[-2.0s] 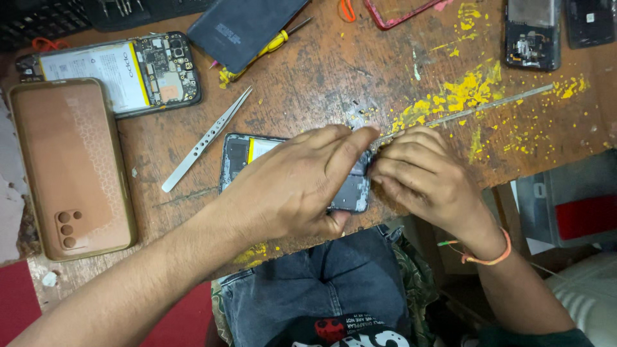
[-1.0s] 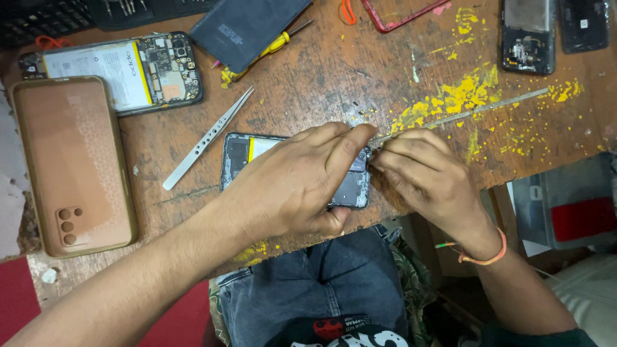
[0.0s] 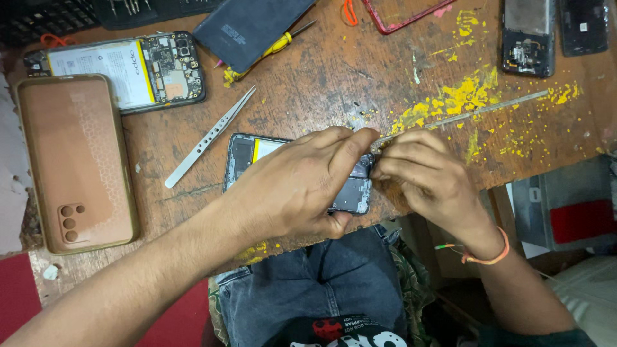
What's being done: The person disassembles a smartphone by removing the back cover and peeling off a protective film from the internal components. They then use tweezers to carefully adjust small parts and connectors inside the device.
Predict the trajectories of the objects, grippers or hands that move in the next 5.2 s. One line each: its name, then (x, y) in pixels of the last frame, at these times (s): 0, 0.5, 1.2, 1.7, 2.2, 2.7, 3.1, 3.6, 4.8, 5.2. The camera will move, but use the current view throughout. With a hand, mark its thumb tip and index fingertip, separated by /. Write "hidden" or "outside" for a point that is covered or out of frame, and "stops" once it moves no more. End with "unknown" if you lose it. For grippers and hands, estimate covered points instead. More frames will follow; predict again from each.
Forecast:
black smartphone with back removed: (299, 173) (301, 173) (304, 171) (306, 175) (307, 175) (308, 179) (307, 179) (307, 180) (306, 185) (306, 187)
left hand: (344, 218)/(368, 126) (349, 215)/(367, 125) (346, 212)/(367, 123) (352, 215)/(370, 124) (354, 212)/(367, 125) (354, 219)/(366, 132) (352, 221)/(365, 134) (351, 222)/(363, 137) (348, 232)/(359, 144) (349, 232)/(360, 146)
right hand: (403, 177)/(383, 167) (381, 173)/(382, 160) (381, 181)/(384, 174) (381, 177)/(387, 165) (380, 181)/(386, 165) (384, 176)/(383, 151) (386, 165)/(381, 152) (385, 160)/(381, 146) (383, 170)/(377, 153) (377, 164)/(376, 150)

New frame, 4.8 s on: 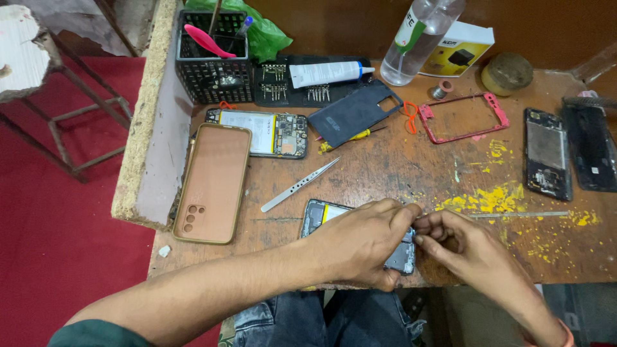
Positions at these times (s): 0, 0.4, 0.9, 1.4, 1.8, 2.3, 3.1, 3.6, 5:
black smartphone with back removed: (358, 237) (358, 239) (356, 233) (355, 234) (354, 239) (353, 238) (358, 237) (357, 243) (404, 224)
left hand: (391, 279)/(412, 208) (392, 280)/(412, 210) (393, 271)/(410, 203) (395, 269)/(408, 204) (398, 271)/(405, 204) (396, 272)/(404, 205) (397, 273)/(401, 204) (345, 223)/(352, 178) (366, 216)/(375, 197)
right hand: (423, 242)/(419, 228) (418, 236)/(418, 226) (428, 235)/(422, 223) (416, 239)/(420, 233) (412, 236)/(420, 229) (409, 247)/(417, 237) (430, 232)/(425, 211) (411, 288)/(409, 216) (423, 244)/(436, 212)

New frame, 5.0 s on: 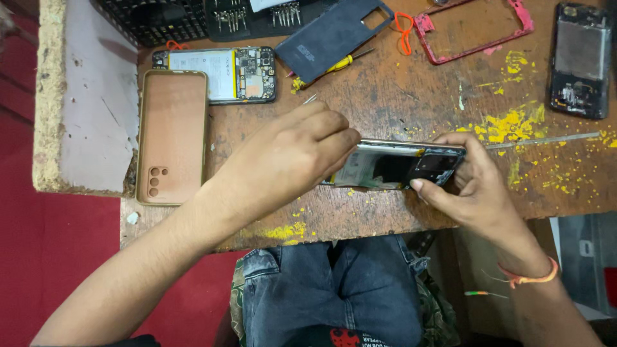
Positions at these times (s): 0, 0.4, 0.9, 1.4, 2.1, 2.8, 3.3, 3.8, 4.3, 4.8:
black smartphone with back removed: (392, 164) (398, 171) (396, 171) (397, 173) (394, 174) (403, 178) (402, 183) (393, 180) (398, 180) (395, 184)
left hand: (344, 160)/(353, 136) (330, 169)/(349, 141) (348, 161)/(350, 143) (339, 171)/(352, 149) (334, 155)/(337, 138) (400, 162)/(399, 150) (395, 168)/(394, 160) (438, 187)/(439, 163) (396, 171)/(391, 160) (411, 188)/(401, 176)
right hand: (417, 183)/(433, 146) (432, 170)/(443, 147) (415, 172)/(446, 141) (417, 176)/(454, 147) (414, 178)/(451, 149) (415, 185)/(467, 160) (413, 193)/(465, 168) (411, 208)/(463, 174) (415, 199)/(460, 176) (408, 206)/(457, 179)

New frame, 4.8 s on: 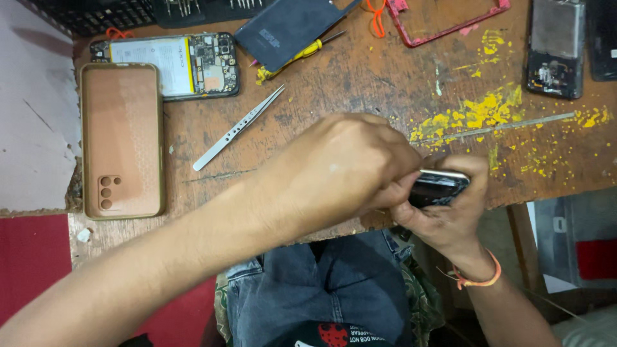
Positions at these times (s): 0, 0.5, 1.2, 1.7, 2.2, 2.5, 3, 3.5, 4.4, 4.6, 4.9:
black smartphone with back removed: (380, 182) (379, 184) (381, 180) (377, 183) (376, 181) (374, 184) (376, 183) (373, 181) (365, 179) (366, 179) (358, 178)
left hand: (399, 190)/(388, 177) (377, 184)/(373, 171) (381, 194)/(373, 175) (387, 189)/(379, 177) (338, 177)/(333, 175) (395, 178)/(395, 176) (326, 169)/(327, 166) (345, 175)/(344, 169) (316, 167)/(319, 166) (355, 163)/(356, 161) (292, 162)/(296, 159)
right hand: (394, 203)/(444, 171) (390, 201)/(444, 173) (395, 201)/(450, 174) (392, 200)/(447, 172) (389, 198)/(445, 172) (392, 203)/(445, 171) (389, 201)/(445, 168) (388, 196)/(443, 169) (384, 193)/(442, 165) stops

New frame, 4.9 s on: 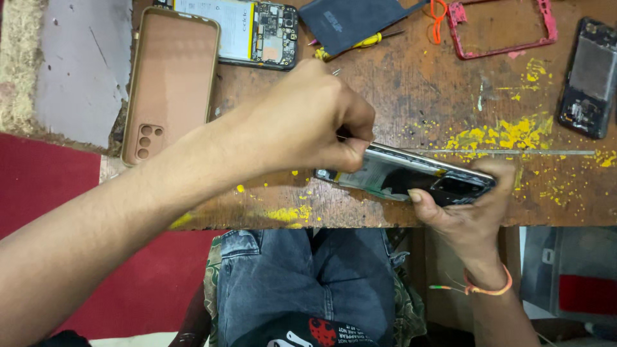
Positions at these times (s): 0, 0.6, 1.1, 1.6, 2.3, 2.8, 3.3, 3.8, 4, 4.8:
black smartphone with back removed: (403, 173) (404, 171) (401, 173) (397, 172) (397, 170) (394, 166) (389, 163) (387, 161) (384, 164) (381, 163)
left hand: (354, 143)/(358, 141) (351, 152)/(352, 146) (345, 147)/(345, 143) (344, 150)/(341, 141) (356, 152)/(357, 146) (336, 144)/(339, 136) (323, 132)/(327, 126) (318, 134)/(316, 129) (336, 147)/(335, 141) (294, 128)/(317, 122)
right hand: (414, 194)/(475, 174) (413, 193)/(478, 176) (411, 195)/(476, 174) (409, 195)/(473, 174) (409, 190)/(475, 173) (408, 188)/(473, 174) (406, 187)/(467, 174) (407, 186)/(468, 169) (404, 185)/(466, 170) (406, 182)/(462, 158)

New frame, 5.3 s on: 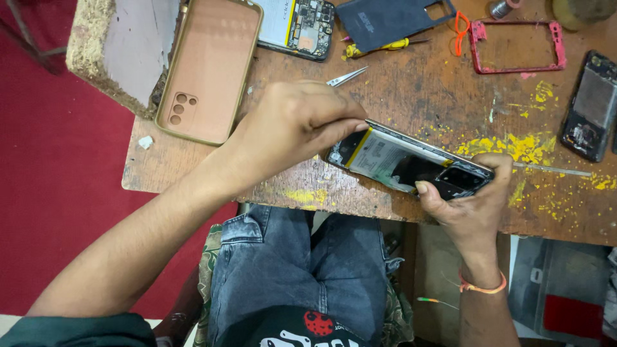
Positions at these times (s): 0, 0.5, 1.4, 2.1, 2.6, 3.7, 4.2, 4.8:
black smartphone with back removed: (407, 160) (409, 160) (414, 159) (407, 162) (410, 161) (418, 160) (426, 167) (430, 157)
left hand: (360, 128)/(360, 114) (349, 141)/(368, 116) (368, 143)/(376, 107) (282, 118)/(282, 119) (340, 129)/(340, 104) (415, 162)/(413, 133) (460, 155)/(461, 143) (444, 156)/(430, 141)
right hand: (421, 184)/(476, 168) (417, 184)/(475, 170) (419, 185)/(475, 168) (418, 186)/(474, 171) (420, 185)/(475, 168) (415, 184)/(469, 164) (421, 184)/(469, 162) (454, 149)/(479, 132)

